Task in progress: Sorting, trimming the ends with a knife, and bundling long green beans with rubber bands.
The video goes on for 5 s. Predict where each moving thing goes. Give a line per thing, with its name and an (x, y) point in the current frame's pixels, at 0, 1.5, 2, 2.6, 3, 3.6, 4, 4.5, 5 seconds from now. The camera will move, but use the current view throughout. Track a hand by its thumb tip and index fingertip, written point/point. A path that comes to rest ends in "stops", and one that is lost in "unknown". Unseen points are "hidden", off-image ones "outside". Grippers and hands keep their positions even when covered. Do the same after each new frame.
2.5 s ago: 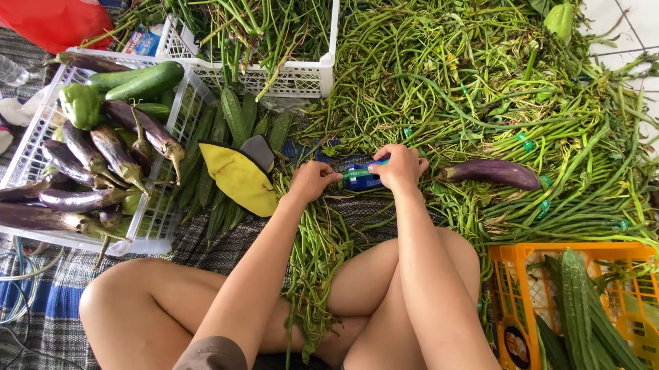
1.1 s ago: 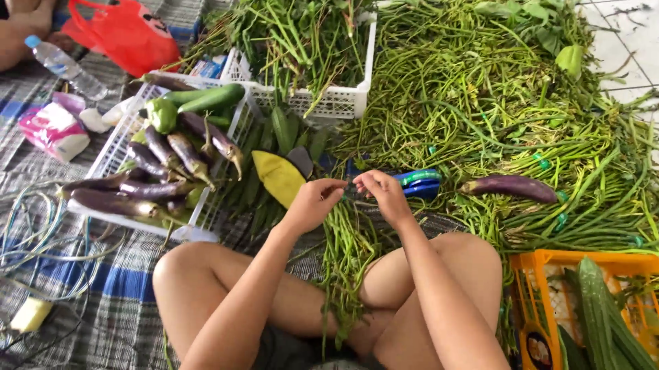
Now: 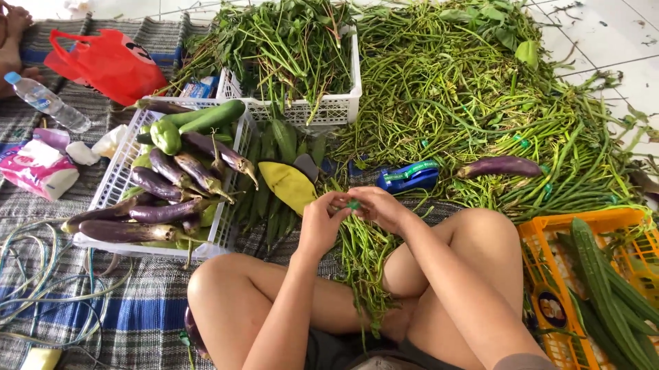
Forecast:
small strip of green tape: (353, 205) (346, 203) (350, 207) (346, 202) (347, 215) (342, 214) (339, 200) (342, 202) (344, 195)
left hand: (348, 211)/(348, 200) (342, 208)/(343, 193) (341, 212)/(343, 197) (345, 209)/(345, 197) (345, 219)/(346, 203) (337, 221)/(336, 203) (331, 207)/(332, 195) (341, 202)/(341, 192) (341, 203)/(338, 193)
right hand: (353, 191)/(344, 195) (354, 194)/(347, 197) (357, 189)/(361, 194) (346, 205)/(348, 193) (347, 217)/(345, 208) (349, 213)/(351, 217) (355, 194)/(354, 194) (348, 188)/(341, 200) (346, 186)/(346, 190)

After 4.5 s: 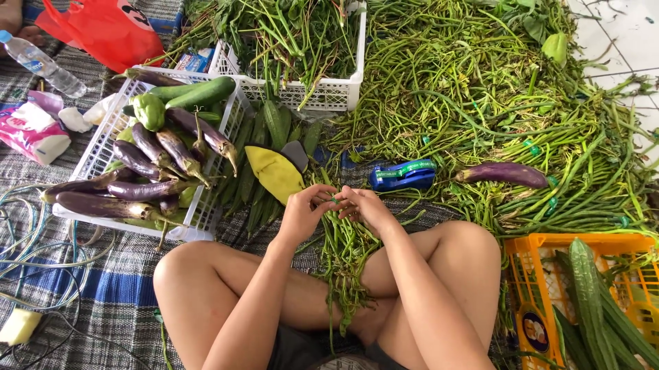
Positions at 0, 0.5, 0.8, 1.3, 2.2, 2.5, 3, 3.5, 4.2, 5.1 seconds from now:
small strip of green tape: (336, 201) (338, 194) (359, 174) (347, 164) (371, 149) (345, 172) (355, 164) (346, 166) (346, 165) (360, 166)
bunch of leafy green stems: hidden hidden hidden (326, 220) (317, 199) (278, 199) (205, 275) (325, 215) (305, 233) (316, 218)
left hand: (333, 202)/(335, 191) (333, 202)/(331, 191) (311, 187)/(308, 182) (322, 195)/(322, 198) (321, 184)/(334, 182) (253, 169)/(274, 177) (137, 208)/(113, 203) (327, 195)/(332, 200) (313, 215)/(296, 214) (321, 202)/(316, 212)
right hand: (344, 187)/(336, 198) (343, 184)/(342, 188) (375, 166)/(370, 169) (347, 209)/(349, 173) (348, 175)/(373, 148) (341, 209)/(345, 181) (354, 209)/(359, 179) (338, 187)/(349, 167) (335, 211)/(345, 177) (346, 196)/(362, 163)

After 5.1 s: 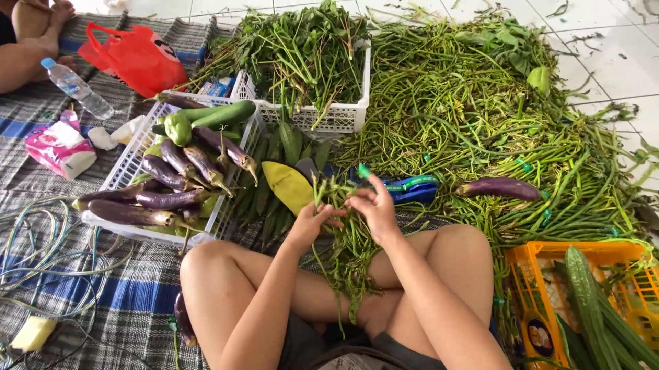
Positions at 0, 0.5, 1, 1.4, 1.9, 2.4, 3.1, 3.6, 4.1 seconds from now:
small strip of green tape: (364, 171) (442, 150) (486, 157) (335, 176) (352, 179) (356, 182) (350, 170) (353, 178) (358, 174)
bunch of leafy green stems: (324, 218) (307, 218) (293, 217) (320, 228) (330, 241) (311, 232) (313, 232) (323, 236) (323, 229)
single leafy green stem: (345, 191) (405, 181) (428, 195) hidden hidden hidden hidden hidden hidden
left hand: (329, 203)/(324, 213) (296, 188)/(300, 198) (274, 181)/(282, 189) (323, 202)/(313, 196) (312, 203)/(316, 204) (308, 202)/(301, 212) (298, 196)/(298, 212) (320, 217)/(321, 204) (316, 205)/(326, 206)
right hand: (351, 197)/(365, 169) (419, 172)/(448, 156) (439, 166)/(489, 156) (324, 223)/(336, 181) (352, 212)/(353, 186) (350, 206)/(358, 185) (339, 206)/(347, 178) (343, 215)/(354, 187) (357, 205)/(359, 180)

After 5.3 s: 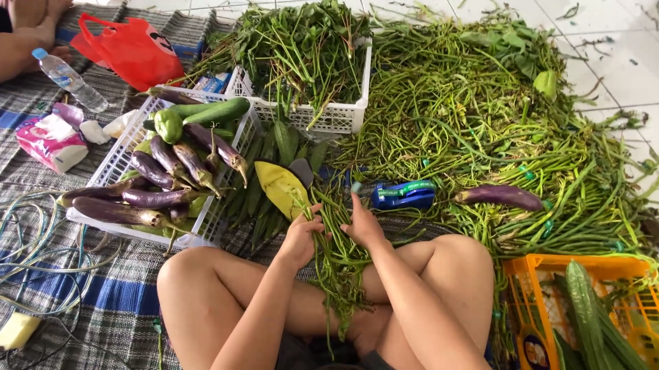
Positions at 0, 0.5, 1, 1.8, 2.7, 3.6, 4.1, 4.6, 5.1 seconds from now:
small strip of green tape: (356, 187) (377, 167) (351, 180) (356, 187) (343, 189) (340, 178) (331, 186) (354, 194) (343, 182)
bunch of leafy green stems: (317, 238) (321, 242) (332, 239) (316, 248) (312, 245) (323, 245) (316, 245) (323, 250) (327, 244)
left hand: (321, 226)/(320, 205) (314, 213)/(324, 215) (334, 215)/(341, 231) (299, 207)/(303, 221) (296, 206)/(307, 216) (313, 206)/(331, 205) (306, 208)/(312, 221) (313, 216)/(318, 224) (332, 212)/(334, 219)
right hand: (343, 225)/(354, 193) (355, 204)/(377, 174) (338, 215)/(352, 188) (362, 216)/(362, 197) (350, 229)/(343, 197) (329, 230)/(344, 187) (329, 219)/(331, 194) (352, 216)/(357, 196) (336, 216)/(350, 189)

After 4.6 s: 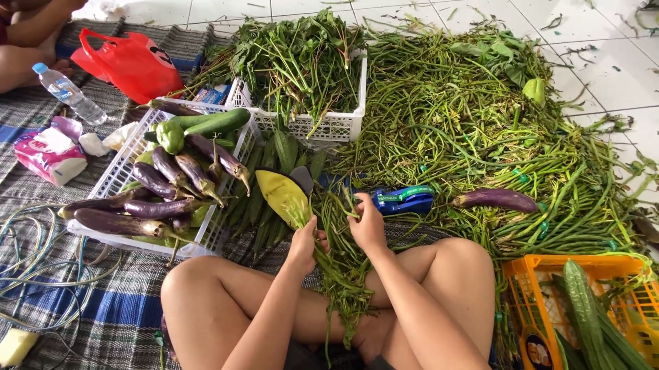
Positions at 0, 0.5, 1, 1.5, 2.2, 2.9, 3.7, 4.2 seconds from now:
small strip of green tape: (351, 195) (340, 184) (362, 174) (352, 198) (342, 208) (346, 206) (344, 194) (358, 219)
left hand: (311, 219)/(316, 227) (331, 214)/(333, 221) (326, 215)/(333, 225) (310, 215)/(310, 221) (330, 215)/(338, 226) (308, 210)/(314, 215) (320, 212)/(322, 218) (304, 213)/(312, 217)
right hand: (350, 218)/(354, 198) (334, 218)/(347, 191) (332, 215)/(367, 179) (354, 201)/(355, 202) (343, 214)/(341, 213) (344, 236)/(344, 211) (337, 239)/(345, 197) (365, 250)/(363, 220)

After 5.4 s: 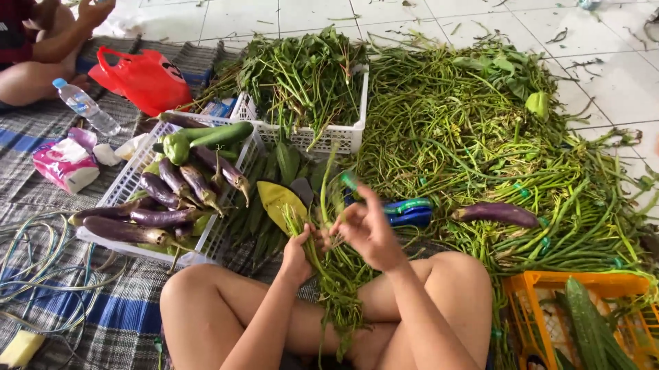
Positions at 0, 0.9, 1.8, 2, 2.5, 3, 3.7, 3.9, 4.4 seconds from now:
small strip of green tape: (349, 181) (339, 210) (344, 193) (357, 189) (364, 198) (370, 192) (367, 196) (371, 193) (362, 194)
bunch of leafy green stems: (317, 262) (318, 258) (324, 263) (314, 252) (303, 263) (321, 263) (309, 256) (306, 255) (304, 259)
left hand: (305, 223)/(311, 230) (312, 231)/(306, 214) (326, 232)/(324, 229) (309, 230)/(304, 225) (278, 223)/(288, 219) (313, 225)/(329, 229) (291, 225)/(290, 217) (282, 221)/(285, 216) (268, 220)/(280, 229)
right hand: (339, 229)/(348, 181) (341, 246)/(341, 214) (334, 232)/(348, 202) (350, 221)/(358, 197) (358, 227)/(367, 204) (348, 223)/(364, 196) (366, 227)/(375, 201) (367, 227)/(375, 201) (352, 237)/(364, 202)

